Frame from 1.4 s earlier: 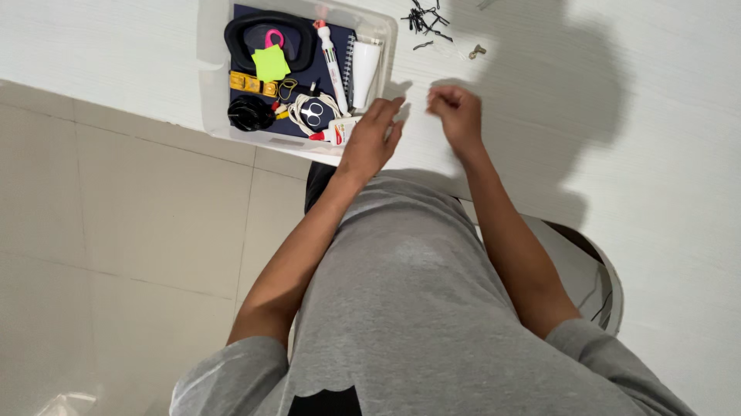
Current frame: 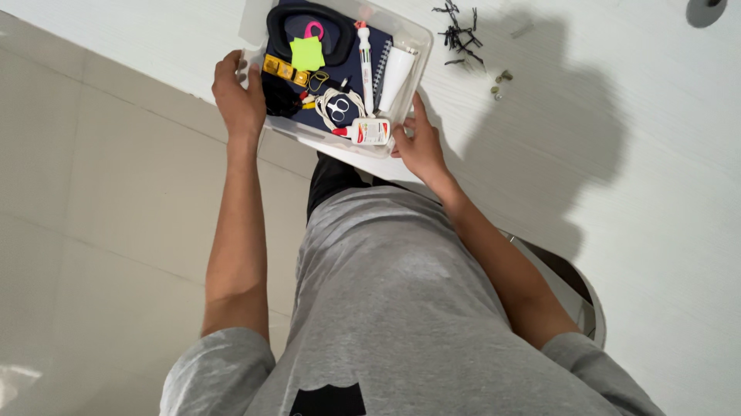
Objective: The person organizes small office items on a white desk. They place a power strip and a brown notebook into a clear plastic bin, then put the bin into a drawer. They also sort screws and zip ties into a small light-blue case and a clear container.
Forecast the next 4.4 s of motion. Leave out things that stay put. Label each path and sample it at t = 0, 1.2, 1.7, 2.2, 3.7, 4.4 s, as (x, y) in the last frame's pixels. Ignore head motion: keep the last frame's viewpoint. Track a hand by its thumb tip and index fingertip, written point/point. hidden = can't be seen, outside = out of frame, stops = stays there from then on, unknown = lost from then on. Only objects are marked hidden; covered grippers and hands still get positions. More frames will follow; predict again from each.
clear plastic bin: (336, 79) (365, 108) stops
maroon and gold desk plaque: hidden hidden hidden outside (459, 80) (372, 99)
left hand: (252, 65)/(241, 50) outside unknown
right hand: (397, 127)/(417, 91) (445, 72)/(461, 48) (409, 49)/(417, 27) (376, 35)/(378, 13) (463, 100)/(480, 81) (370, 130)/(370, 103)

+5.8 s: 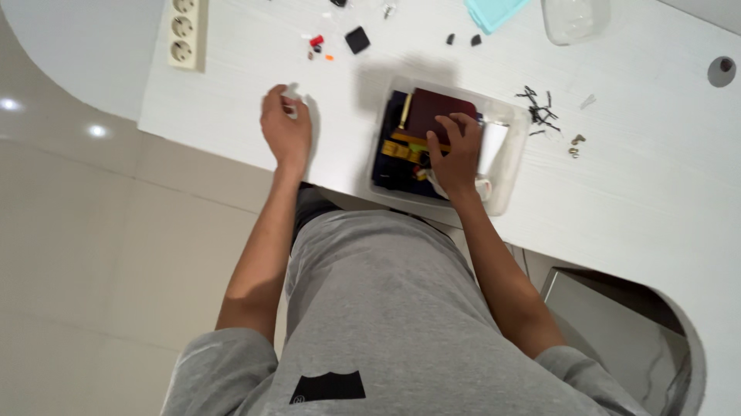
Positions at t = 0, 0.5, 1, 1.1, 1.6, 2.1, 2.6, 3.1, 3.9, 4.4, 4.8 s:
maroon and gold desk plaque: (438, 117) (509, 214) stops
white power strip: (183, 28) outside (270, 132) (280, 159) (290, 237) (376, 286) (478, 286) (504, 282) (555, 291) (558, 280) (561, 288)
left hand: (297, 104)/(285, 88) (273, 76)/(223, 51) (286, 191)/(257, 168) (283, 220)/(258, 193) (260, 262)/(253, 230) (310, 254)/(325, 227) (402, 242)/(433, 221) (416, 239)/(442, 213) (455, 284)/(458, 260) (469, 285)/(473, 254) (470, 273)/(466, 246)
right hand: (429, 135)/(438, 120) (387, 147)/(390, 134) (391, 217)/(395, 204) (385, 214)/(391, 194) (372, 211)/(380, 192) (466, 291)/(485, 280) (521, 313)/(543, 302) (512, 296)/(530, 287) (575, 251)/(583, 242) (558, 247)/(569, 232) (561, 253)/(585, 242)

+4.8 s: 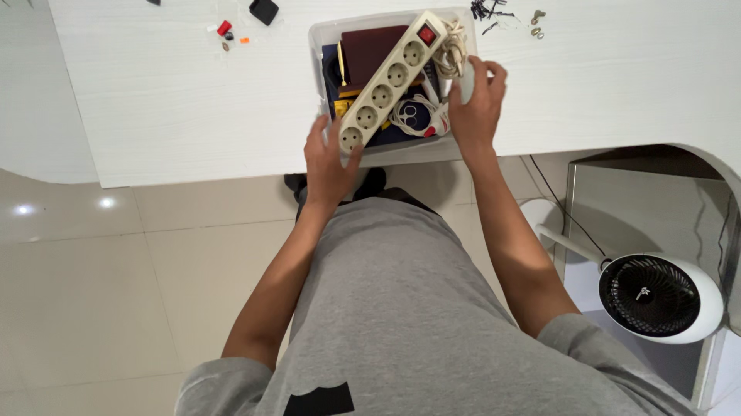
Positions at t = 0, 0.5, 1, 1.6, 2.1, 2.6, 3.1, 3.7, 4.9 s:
clear plastic bin: (393, 81) (408, 95) (400, 105) stops
white drawer: hidden hidden (236, 188) (236, 188) (297, 114) (294, 141) (300, 177) (300, 185) (273, 187)
left hand: (362, 146)/(340, 118) (350, 115)/(328, 98) (306, 148)/(306, 137) (280, 212)/(285, 210) (285, 211)/(288, 209) (306, 180)/(298, 154) (306, 231)/(300, 220) (299, 263)/(298, 249) (314, 83)/(316, 74)
right hand: (458, 87)/(472, 59) (478, 112)/(488, 89) (470, 160)/(465, 151) (375, 168)/(373, 164) (377, 98)/(352, 92) (371, 144)/(361, 154) (364, 211)/(365, 217) (358, 240)/(377, 236) (463, 113)/(475, 107)

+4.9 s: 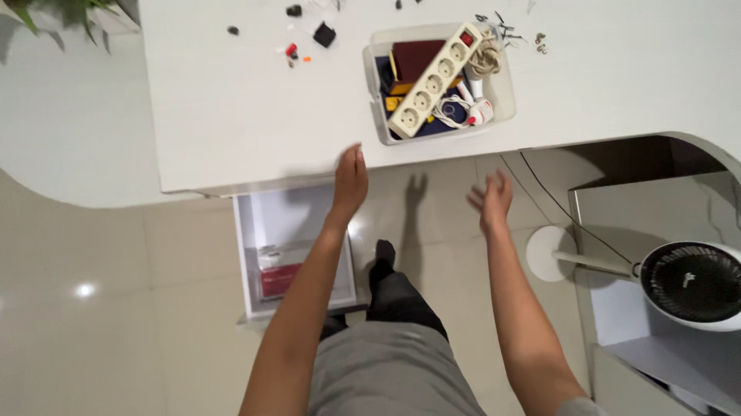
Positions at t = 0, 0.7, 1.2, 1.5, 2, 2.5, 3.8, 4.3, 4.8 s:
clear plastic bin: (439, 83) (442, 69) (436, 142) (400, 224) (352, 231) (362, 194) (360, 186) (372, 187) (372, 187)
red and white warranty card packet: (281, 273) (281, 273) (281, 273) (281, 273) (281, 273) (281, 273) (330, 239) (338, 239) (350, 247)
left hand: (359, 152)/(359, 143) (379, 119)/(374, 101) (361, 201)/(358, 178) (327, 280)/(325, 256) (292, 276)/(289, 257) (309, 230)/(303, 213) (333, 274)/(319, 254) (338, 276)/(329, 251) (340, 274)/(331, 263)
right hand: (490, 177)/(498, 171) (494, 120)/(495, 99) (485, 197)/(487, 171) (453, 273)/(457, 246) (394, 269)/(398, 248) (398, 234)/(400, 214) (356, 211)/(363, 203) (363, 244)/(366, 223) (374, 259)/(381, 239)

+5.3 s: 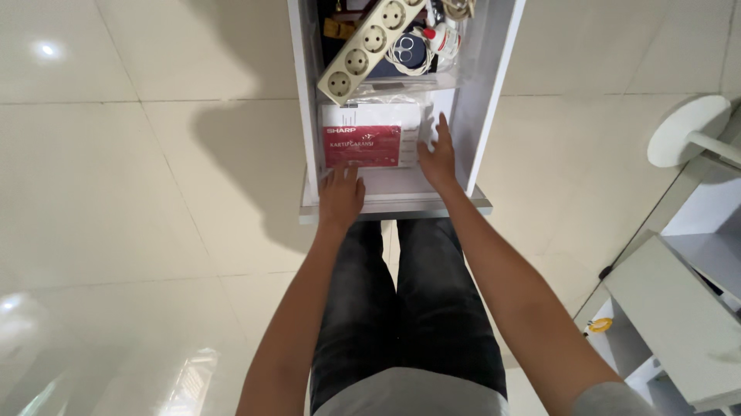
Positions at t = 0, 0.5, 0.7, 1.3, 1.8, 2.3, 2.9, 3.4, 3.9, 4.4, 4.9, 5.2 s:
clear plastic bin: (391, 44) (391, 44) (358, 69) hidden hidden hidden hidden hidden hidden hidden hidden hidden
white drawer: (398, 122) (385, 124) (377, 137) (348, 115) (361, 51) (367, 58) (337, 103) (337, 103) (337, 103) hidden hidden hidden
left hand: (358, 181)/(354, 167) (343, 219)/(328, 215) (331, 221)/(326, 219) (272, 177)/(285, 170) (270, 80)/(289, 75) (301, 59)/(316, 36) (328, 218)/(320, 195) (329, 230)/(332, 192) (332, 304)/(347, 259) (330, 232)/(340, 205) (314, 80)/(318, 54) outside
right hand: (420, 145)/(441, 117) (427, 220)/(445, 215) (413, 227)/(424, 218) (393, 186)/(398, 167) (396, 89)/(411, 67) (408, 62)/(414, 36) (439, 164)/(442, 155) (472, 215)/(470, 195) (491, 293)/(488, 256) (507, 321)/(494, 288) (618, 256)/(609, 228) (631, 224)/(621, 198)

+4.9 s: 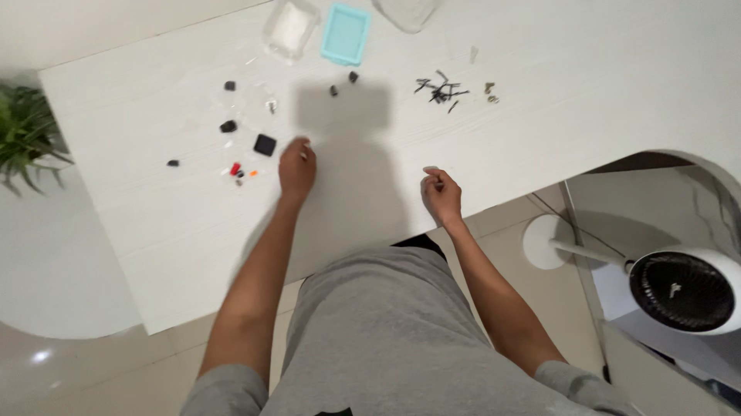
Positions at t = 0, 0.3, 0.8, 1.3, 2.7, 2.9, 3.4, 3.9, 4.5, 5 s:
small clear rectangular container: (289, 28) (289, 28) (299, 2) (368, 109) (355, 140) stops
small clear plastic bag: (292, 25) (292, 25) (292, 25) (292, 25) (359, 136) (375, 128) (418, 93) (403, 101) (412, 107) hidden
left hand: (308, 148)/(307, 141) (291, 95)/(280, 83) (285, 80)/(283, 79) (346, 169)/(344, 164) (365, 179)/(366, 158) (362, 176)/(362, 155) (365, 169)/(359, 164) (364, 179)/(358, 165) (362, 176)/(355, 160) (367, 171)/(357, 150)
right hand: (431, 178)/(426, 171) (432, 167)/(428, 161) (438, 173)/(429, 168) (434, 156)/(429, 153) (381, 150)/(380, 140) (386, 134)/(388, 131) (418, 100)/(431, 92) (400, 107)/(405, 93) (432, 69)/(434, 63) (342, 23)/(356, 34)

